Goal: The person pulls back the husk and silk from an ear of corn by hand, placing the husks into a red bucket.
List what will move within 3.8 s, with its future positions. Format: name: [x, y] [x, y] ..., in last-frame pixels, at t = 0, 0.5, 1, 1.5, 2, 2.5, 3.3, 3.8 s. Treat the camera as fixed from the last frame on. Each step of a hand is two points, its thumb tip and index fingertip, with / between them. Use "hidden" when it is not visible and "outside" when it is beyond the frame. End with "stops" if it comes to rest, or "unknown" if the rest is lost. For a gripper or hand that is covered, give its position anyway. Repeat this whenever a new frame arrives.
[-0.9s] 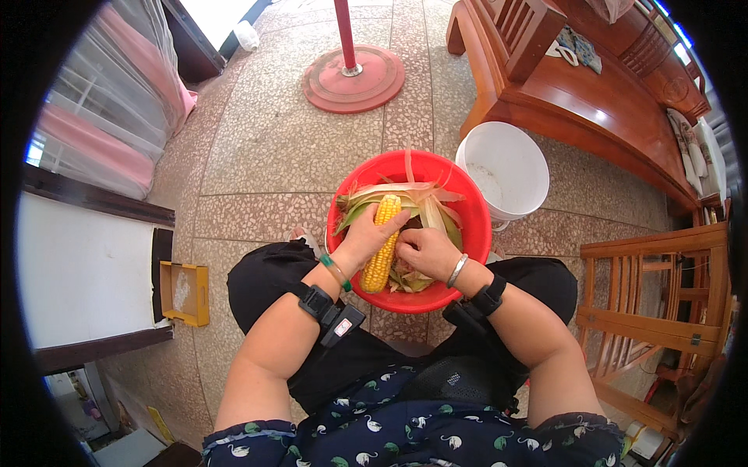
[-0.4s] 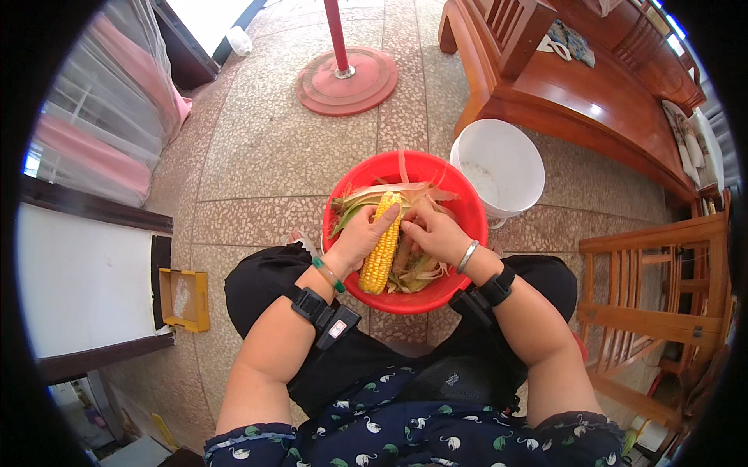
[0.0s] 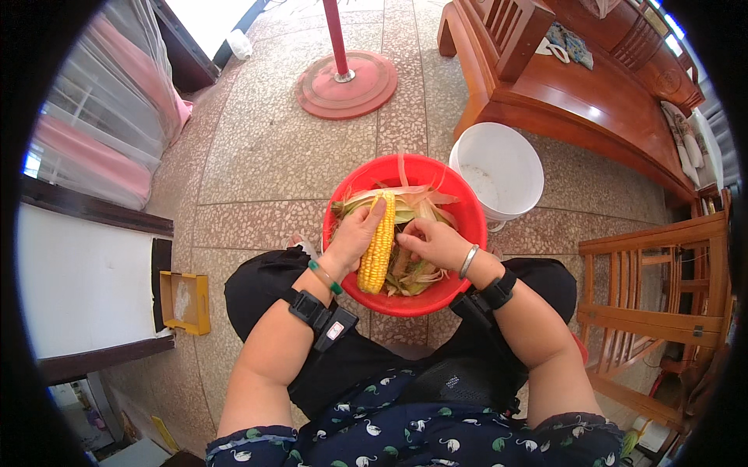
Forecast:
husked yellow ear of corn: [378, 243] [376, 238] [377, 237] [372, 231] [375, 230] [372, 227] [368, 222] [383, 220]
left hand: [381, 201]/[392, 212] [375, 196]/[390, 213] [372, 194]/[391, 210] [363, 188]/[384, 204] [356, 184]/[383, 202] [348, 184]/[377, 195] [343, 182]/[367, 191] [369, 187]/[378, 191]
right hand: [403, 239]/[407, 243] [398, 247]/[401, 258] [397, 245]/[397, 247] [403, 264]/[403, 263] [396, 256]/[396, 254] [400, 249]/[396, 242] [400, 286]/[405, 290] [389, 263]/[396, 227]

